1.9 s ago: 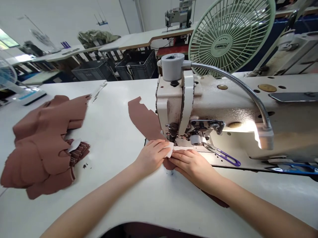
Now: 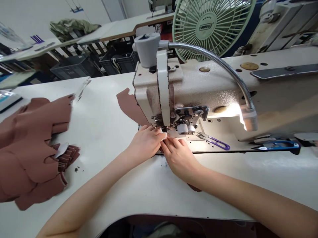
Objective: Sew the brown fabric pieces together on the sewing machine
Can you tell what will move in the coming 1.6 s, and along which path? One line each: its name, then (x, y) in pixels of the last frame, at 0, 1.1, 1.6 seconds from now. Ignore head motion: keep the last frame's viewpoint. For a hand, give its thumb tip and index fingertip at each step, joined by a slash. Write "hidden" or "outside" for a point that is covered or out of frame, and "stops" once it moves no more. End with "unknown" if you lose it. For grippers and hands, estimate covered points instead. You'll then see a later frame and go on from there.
long curved brown fabric piece: (148, 123) (150, 161) (150, 152)
right hand: (168, 153)/(161, 143) (146, 170)/(149, 150) (146, 159)/(150, 142)

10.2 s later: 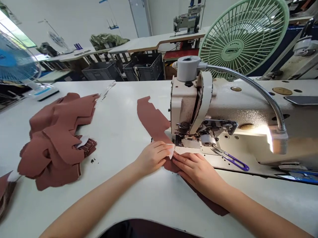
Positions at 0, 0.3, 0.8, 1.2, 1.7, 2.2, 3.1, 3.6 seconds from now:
long curved brown fabric piece: (163, 138) (164, 138) (166, 134) (168, 132) (167, 130) (169, 129) (176, 165) (171, 166)
small white-backed fabric piece: (171, 151) (172, 150) (176, 145) stops
left hand: (164, 154)/(171, 156) (164, 152)/(172, 154) (169, 149)/(174, 150) (172, 148)/(177, 148) (172, 146)/(177, 147) (171, 146)/(175, 147) (175, 143)/(173, 151) (172, 146)/(175, 150)
right hand: (178, 169)/(172, 160) (179, 167)/(172, 159) (184, 161)/(177, 153) (187, 159)/(180, 152) (185, 159)/(179, 153) (187, 162)/(175, 152) (177, 161)/(170, 161) (166, 169)/(165, 156)

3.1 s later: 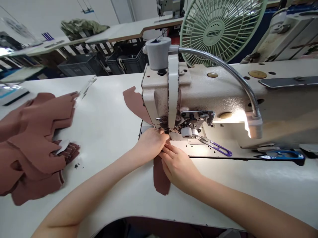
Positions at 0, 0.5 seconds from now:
right hand: (164, 157)/(158, 157) (154, 165)/(152, 153)

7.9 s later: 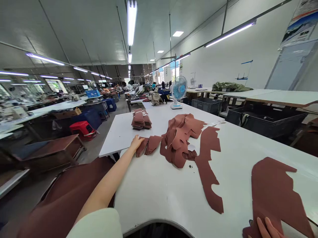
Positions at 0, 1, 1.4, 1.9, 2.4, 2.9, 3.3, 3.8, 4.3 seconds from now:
long curved brown fabric piece: hidden hidden outside (296, 226) (302, 229) (310, 225) (315, 229) (311, 224) (308, 217)
small white-backed fabric piece: hidden (192, 138) outside outside outside outside outside outside outside

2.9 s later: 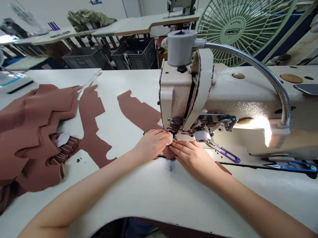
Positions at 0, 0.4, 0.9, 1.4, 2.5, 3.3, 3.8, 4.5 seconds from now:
long curved brown fabric piece: (155, 127) (157, 127) (156, 125) (153, 123) (159, 165) (156, 154) (162, 117) (161, 115)
left hand: (165, 142)/(169, 142) (167, 141)/(172, 142) (166, 140)/(170, 141) (165, 141)/(168, 141) (163, 140)/(166, 145) (165, 136)/(164, 141) (166, 134)/(169, 135) (151, 114)/(157, 105)
right hand: (176, 154)/(169, 148) (178, 154)/(169, 148) (181, 155)/(170, 147) (181, 157)/(170, 145) (164, 165)/(159, 150) (154, 163)/(157, 145) (154, 156)/(158, 140) (157, 155)/(156, 139)

